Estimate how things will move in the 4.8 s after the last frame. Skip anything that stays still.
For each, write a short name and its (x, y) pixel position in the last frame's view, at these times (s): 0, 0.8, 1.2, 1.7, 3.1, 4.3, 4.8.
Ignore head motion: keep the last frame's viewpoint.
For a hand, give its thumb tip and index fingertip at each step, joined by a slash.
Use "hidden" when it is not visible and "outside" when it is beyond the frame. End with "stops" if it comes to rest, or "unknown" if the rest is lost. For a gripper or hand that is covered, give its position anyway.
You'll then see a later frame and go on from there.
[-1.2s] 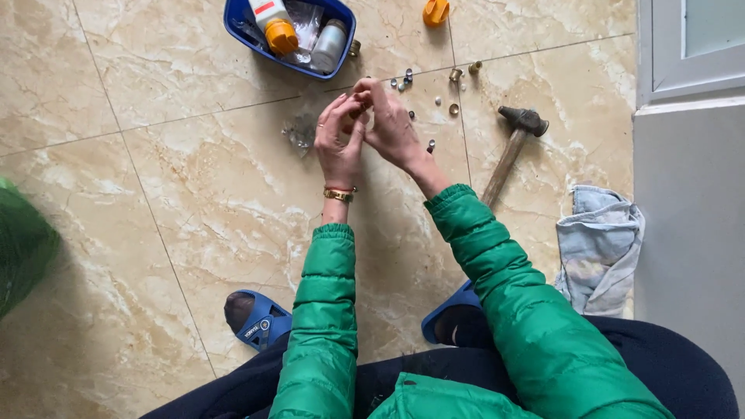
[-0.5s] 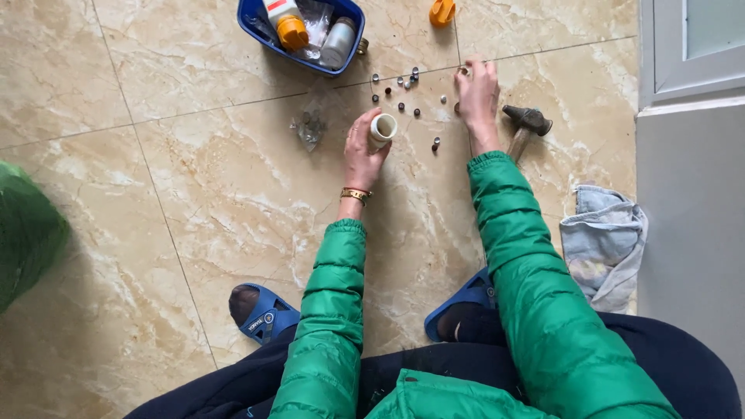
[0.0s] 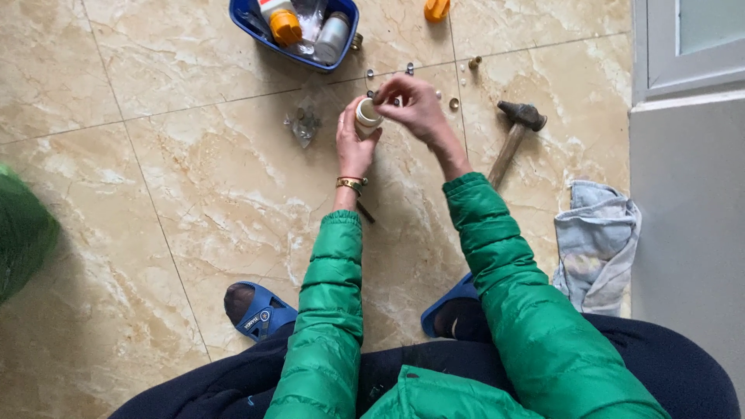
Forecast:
white plastic bottle: (368, 115) (368, 117) (367, 120) (363, 119) (354, 112) (504, 96) (505, 97)
small clear plastic bag: (305, 120) (305, 120) (305, 120) (305, 120) (305, 120) hidden (341, 105)
dark brass fitting: (356, 42) (356, 42) (356, 42) (356, 42) (371, 63) hidden hidden
left hand: (379, 133)/(364, 98) (378, 135)/(364, 101) (377, 136)/(368, 102) (374, 135)/(362, 101) (368, 130)/(354, 96) (349, 119)/(304, 81) (354, 121)/(322, 86)
right hand: (376, 108)/(377, 99) (475, 73)/(482, 63) (431, 71)/(435, 67) (451, 105)/(459, 88) (368, 71)/(366, 60) (504, 92)/(522, 79) (488, 81)/(501, 61)

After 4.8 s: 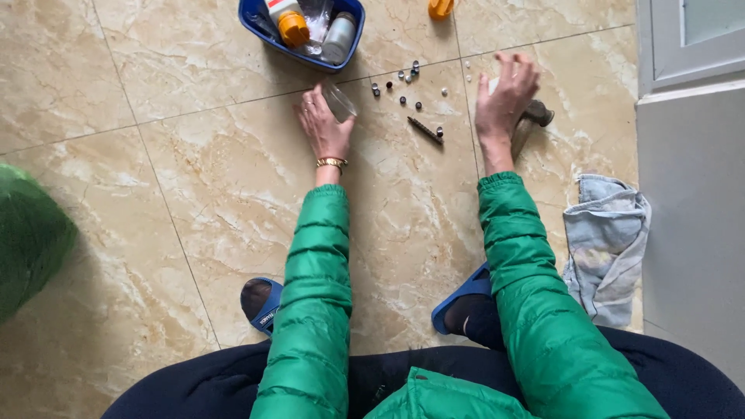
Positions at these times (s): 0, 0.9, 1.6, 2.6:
small clear plastic bag: (338, 101) (356, 114) (334, 113) (360, 103)
small silver metal ring: (416, 65) hidden (414, 76) (359, 87)
left hand: (353, 117)/(320, 83) (377, 126)/(347, 96) (360, 114)/(320, 93) (380, 115)/(350, 78)
right hand: (485, 74)/(497, 54) (399, 90)/(391, 84) (416, 79)/(414, 71) (363, 95)/(355, 81)

